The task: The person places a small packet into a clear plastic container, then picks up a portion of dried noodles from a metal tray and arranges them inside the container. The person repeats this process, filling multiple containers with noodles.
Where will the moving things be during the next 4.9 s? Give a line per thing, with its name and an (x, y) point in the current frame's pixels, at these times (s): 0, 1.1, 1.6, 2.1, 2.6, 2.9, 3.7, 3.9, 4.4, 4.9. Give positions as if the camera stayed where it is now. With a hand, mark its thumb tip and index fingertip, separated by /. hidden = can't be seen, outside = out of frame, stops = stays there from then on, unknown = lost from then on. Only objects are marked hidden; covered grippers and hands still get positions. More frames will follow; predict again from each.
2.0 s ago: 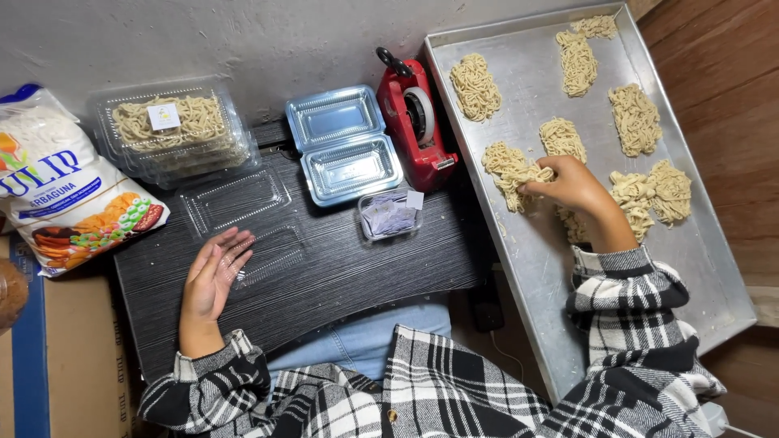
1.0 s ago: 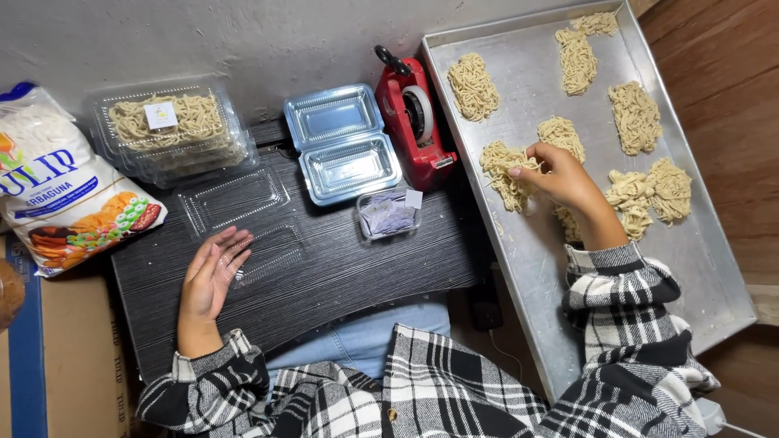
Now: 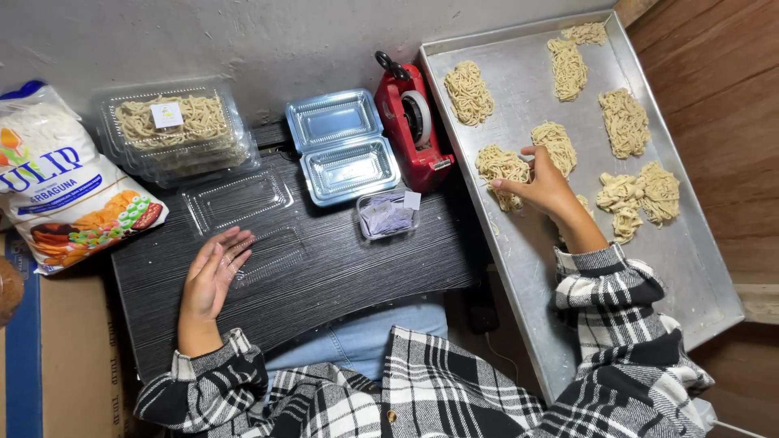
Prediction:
portion of dried noodles: (503, 175) (505, 209) (523, 202) (537, 191) (399, 243) (385, 243) (341, 253) (325, 245) (274, 248) (261, 249)
clear plastic clamshell container: (248, 229) (248, 228) (250, 231) (290, 224) (406, 202) (398, 204) (349, 215) (317, 215) (266, 222) (251, 224)
left hand: (217, 245)/(235, 228) (217, 244)/(235, 228) (219, 246)/(236, 229) (259, 237)/(280, 223) (359, 212)/(374, 204) (351, 214)/(369, 207) (299, 224)/(325, 211) (266, 226)/(293, 211) (222, 237)/(239, 221) (245, 242)/(238, 243)
right hand: (494, 185)/(525, 155) (501, 212)/(512, 191) (523, 202)/(528, 182) (537, 206)/(535, 170) (404, 260)/(385, 224) (402, 256)/(377, 218) (360, 269)/(343, 234) (323, 246)/(313, 214) (296, 231)/(294, 217) (294, 255)/(294, 237)

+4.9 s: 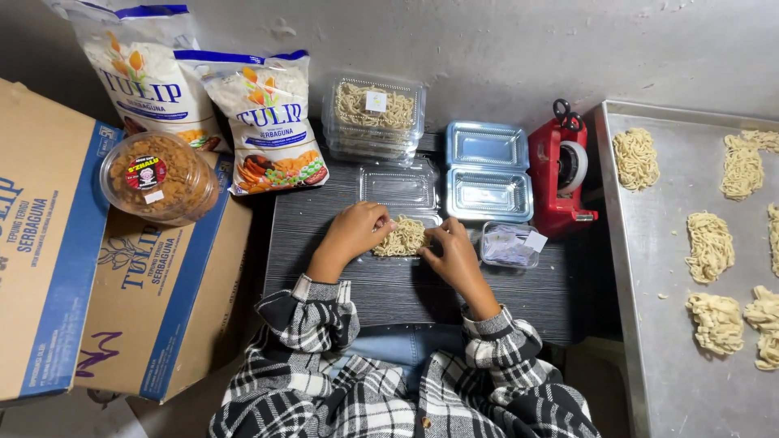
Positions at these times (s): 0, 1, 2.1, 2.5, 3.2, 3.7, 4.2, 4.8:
left hand: (391, 226)/(383, 225) (401, 243)/(397, 224) (397, 237)/(400, 219) (382, 229)/(388, 223) (382, 230)/(382, 230) (376, 229)/(378, 229) (372, 230)/(379, 230) (375, 231)/(385, 228)
right hand: (421, 253)/(427, 237) (414, 254)/(421, 247) (414, 249)/(420, 223) (411, 252)/(421, 245) (401, 258)/(400, 240) (400, 261)/(400, 244) (404, 262)/(406, 249) (398, 246)/(395, 234)

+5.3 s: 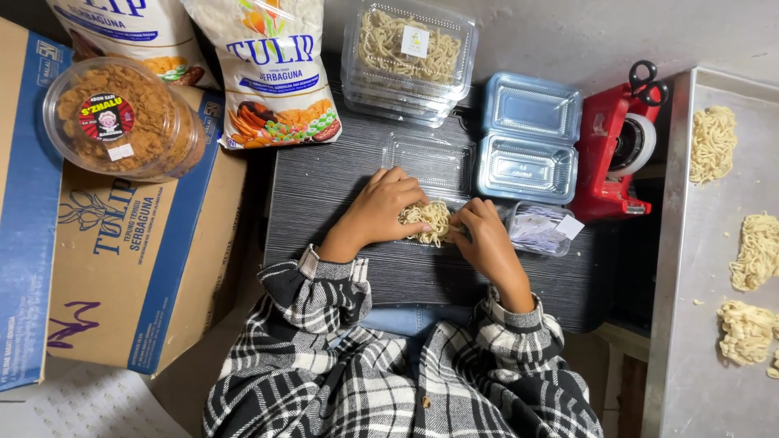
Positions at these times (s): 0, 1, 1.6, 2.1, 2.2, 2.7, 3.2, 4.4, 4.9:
left hand: (427, 230)/(423, 208) (422, 226)/(417, 210) (434, 215)/(432, 206) (436, 209)/(426, 207) (433, 208)/(424, 207) (411, 205)/(420, 210) (420, 216)/(423, 214) (419, 229)/(413, 217) (417, 220)/(410, 216)
right hand: (450, 238)/(453, 227) (441, 235)/(447, 213) (438, 230)/(447, 209) (444, 235)/(449, 222) (442, 231)/(444, 222) (430, 238)/(432, 212) (436, 229)/(441, 222) (438, 217)/(439, 215) (420, 244)/(437, 221)

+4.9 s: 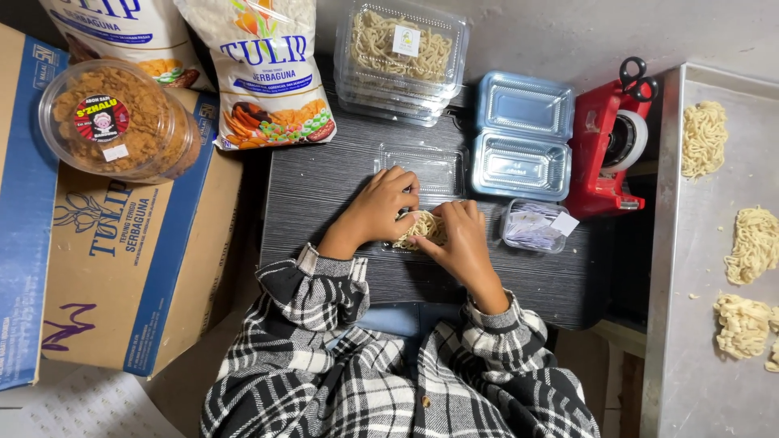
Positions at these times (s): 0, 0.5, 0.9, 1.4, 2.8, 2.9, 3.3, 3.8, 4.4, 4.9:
left hand: (414, 219)/(406, 214) (409, 225)/(406, 217) (406, 220)/(392, 216) (399, 214)/(394, 208) (432, 233)/(423, 225) (429, 238)/(417, 228) (411, 212)/(410, 210) (402, 191)/(405, 197) (382, 169)/(376, 158) (393, 178)/(380, 153)
right hand: (417, 242)/(434, 219) (431, 230)/(435, 216) (441, 235)/(430, 212) (439, 242)/(435, 226) (444, 235)/(454, 213) (436, 234)/(444, 218) (445, 247)/(454, 221) (426, 247)/(441, 222) (413, 241)/(415, 219) (424, 230)/(428, 218)

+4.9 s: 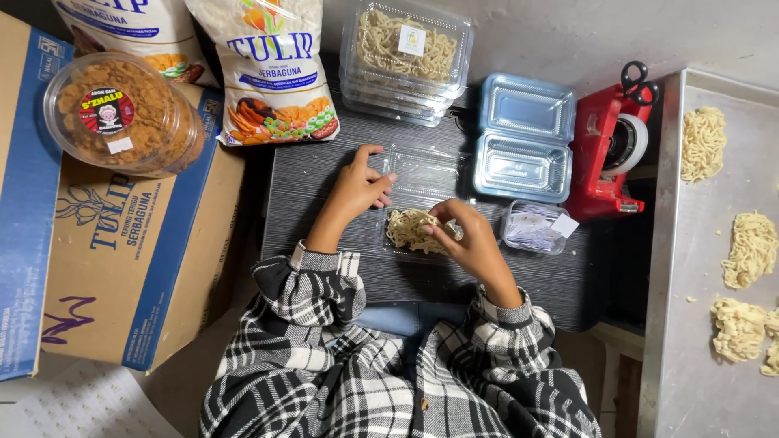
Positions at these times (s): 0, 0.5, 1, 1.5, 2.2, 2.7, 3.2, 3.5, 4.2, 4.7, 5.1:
right hand: (424, 230)/(428, 219) (430, 248)/(433, 231) (430, 235)/(433, 223) (433, 233)/(438, 223) (438, 233)/(434, 227) (449, 253)/(454, 234) (446, 249)/(452, 242) (446, 233)/(451, 225) (439, 248)/(445, 221) (448, 245)/(446, 218) (448, 241)/(444, 216)

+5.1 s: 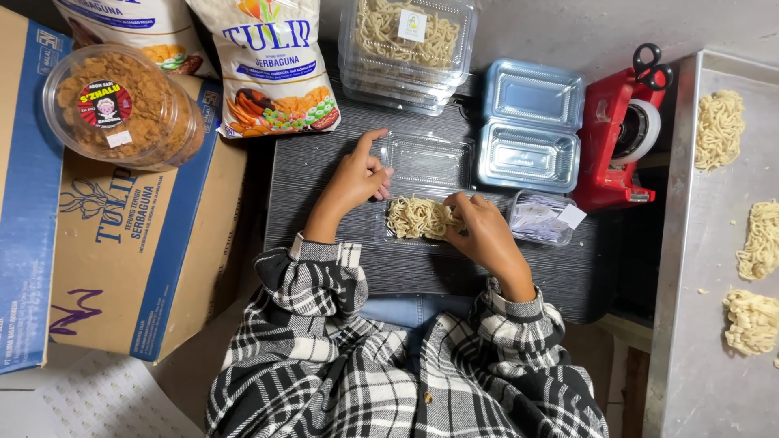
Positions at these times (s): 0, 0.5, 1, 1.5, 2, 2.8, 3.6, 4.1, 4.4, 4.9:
right hand: (450, 234)/(447, 208) (449, 233)/(445, 208) (448, 241)/(445, 209) (452, 229)/(452, 205) (450, 224)/(453, 199) (450, 233)/(446, 212) (451, 214)/(448, 198) (451, 222)/(446, 196) (463, 242)/(468, 203) (460, 237)/(464, 222)

